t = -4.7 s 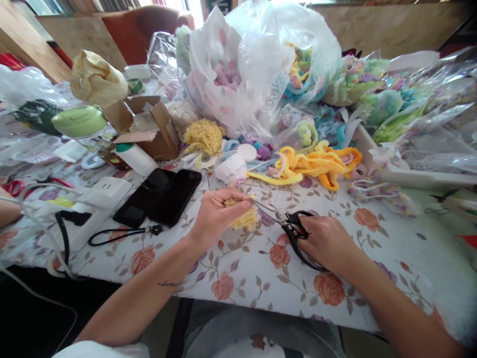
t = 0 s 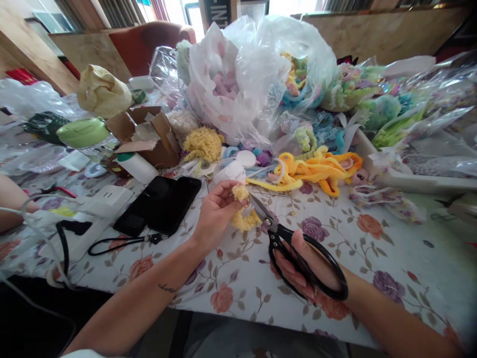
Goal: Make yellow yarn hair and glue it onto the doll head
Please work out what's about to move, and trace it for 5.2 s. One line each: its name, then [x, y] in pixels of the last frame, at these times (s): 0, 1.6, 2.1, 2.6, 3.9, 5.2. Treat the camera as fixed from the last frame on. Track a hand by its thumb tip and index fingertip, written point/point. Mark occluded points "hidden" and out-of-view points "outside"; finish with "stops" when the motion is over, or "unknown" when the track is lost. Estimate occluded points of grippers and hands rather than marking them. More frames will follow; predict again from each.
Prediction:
black-handled scissors: [282, 237] hidden hidden [302, 216] [291, 235] [289, 234]
left hand: [248, 200]/[241, 186] [246, 201]/[246, 188] [247, 205]/[251, 195] [247, 206]/[250, 192] [251, 205]/[247, 197] [249, 204]/[252, 203]

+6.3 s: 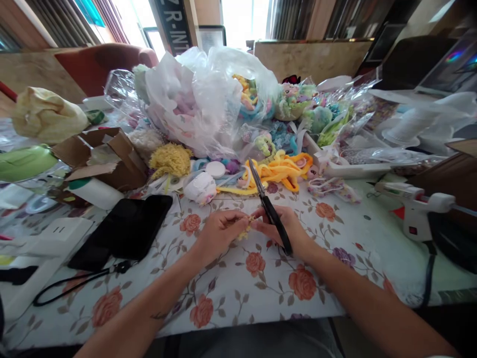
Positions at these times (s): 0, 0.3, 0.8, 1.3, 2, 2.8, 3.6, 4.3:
black-handled scissors: [268, 206] [277, 200] [277, 197] [255, 234] [251, 235] [251, 235] [254, 238] [259, 233]
fluffy yellow yarn strand: [245, 228] [236, 233] [216, 217] [213, 212] [211, 216] [211, 226] stops
left hand: [250, 219]/[252, 227] [244, 218]/[248, 216] [214, 209]/[212, 205] [211, 209]/[211, 205] [217, 209]/[213, 204] [219, 211]/[218, 210] [217, 213]/[218, 213] [219, 212]/[222, 208]
right hand: [251, 224]/[252, 218] [260, 212]/[264, 212] [265, 207]/[269, 212] [253, 248]/[268, 264] [249, 247]/[262, 264] [250, 251]/[258, 263] [249, 253]/[262, 267] [259, 246]/[268, 257]

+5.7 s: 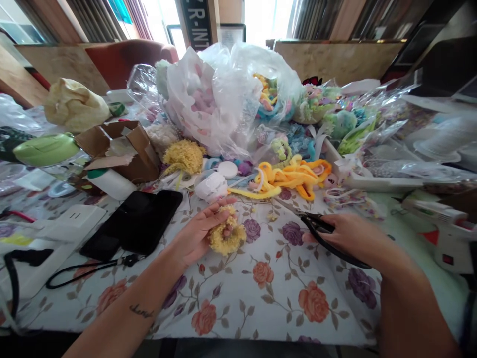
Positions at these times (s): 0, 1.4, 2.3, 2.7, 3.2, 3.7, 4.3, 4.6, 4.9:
fluffy yellow yarn strand: [227, 235] [237, 246] [240, 246] [247, 233] [238, 225] [238, 243] [243, 247] stops
left hand: [231, 212]/[237, 200] [234, 217]/[234, 211] [240, 231]/[235, 228] [238, 226]/[232, 225] [244, 230]/[240, 229] [241, 226]/[245, 235] [248, 236]/[246, 210] [242, 230]/[241, 221] [240, 227]/[230, 215]
right hand: [305, 233]/[321, 239] [246, 255]/[247, 254] [248, 262]/[247, 250] [250, 241]/[255, 244] [237, 245]/[233, 241] [250, 235]/[247, 225] [254, 231]/[254, 236] [252, 227]/[252, 232] [255, 232]/[254, 232]

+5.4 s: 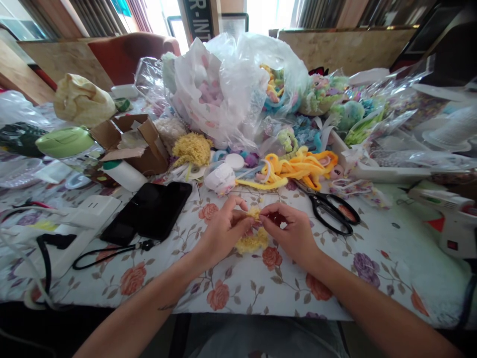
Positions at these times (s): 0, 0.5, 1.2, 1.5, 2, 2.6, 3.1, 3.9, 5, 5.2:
black-handled scissors: [321, 201] [321, 201] [320, 203] [339, 199] [279, 226] stops
fluffy yellow yarn strand: [253, 234] [248, 235] [234, 225] [230, 221] [232, 221] [234, 222] [234, 222] stops
left hand: [255, 218]/[247, 214] [257, 219]/[256, 213] [240, 200]/[239, 205] [233, 193]/[234, 199] [235, 197]/[235, 205] [239, 201]/[241, 205] [240, 202]/[240, 211] stops
right hand: [264, 218]/[261, 218] [263, 213]/[260, 211] [324, 215]/[335, 214] [330, 211]/[335, 210] [289, 235]/[294, 236] stops

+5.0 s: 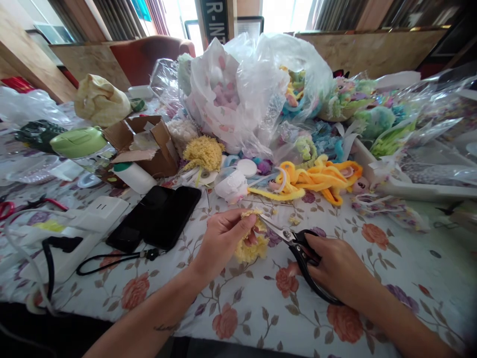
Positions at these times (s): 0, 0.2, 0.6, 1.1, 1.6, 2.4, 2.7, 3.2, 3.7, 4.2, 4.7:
left hand: [258, 215]/[261, 232] [257, 219]/[259, 230] [256, 219]/[258, 235] [255, 222]/[255, 239] [255, 221]/[256, 237] [254, 224]/[255, 237] [255, 224]/[256, 229] [254, 224]/[257, 232] [255, 228]/[257, 234] [253, 227]/[254, 236] [252, 229]/[249, 244]
right hand: [306, 261]/[313, 260] [306, 261]/[314, 260] [306, 261]/[314, 261] [304, 262]/[316, 266] [309, 264]/[318, 265] [309, 264]/[318, 265] [310, 263]/[320, 263] [312, 264]/[320, 264] [313, 262]/[321, 266] [312, 259]/[321, 262] [317, 260]/[321, 265]

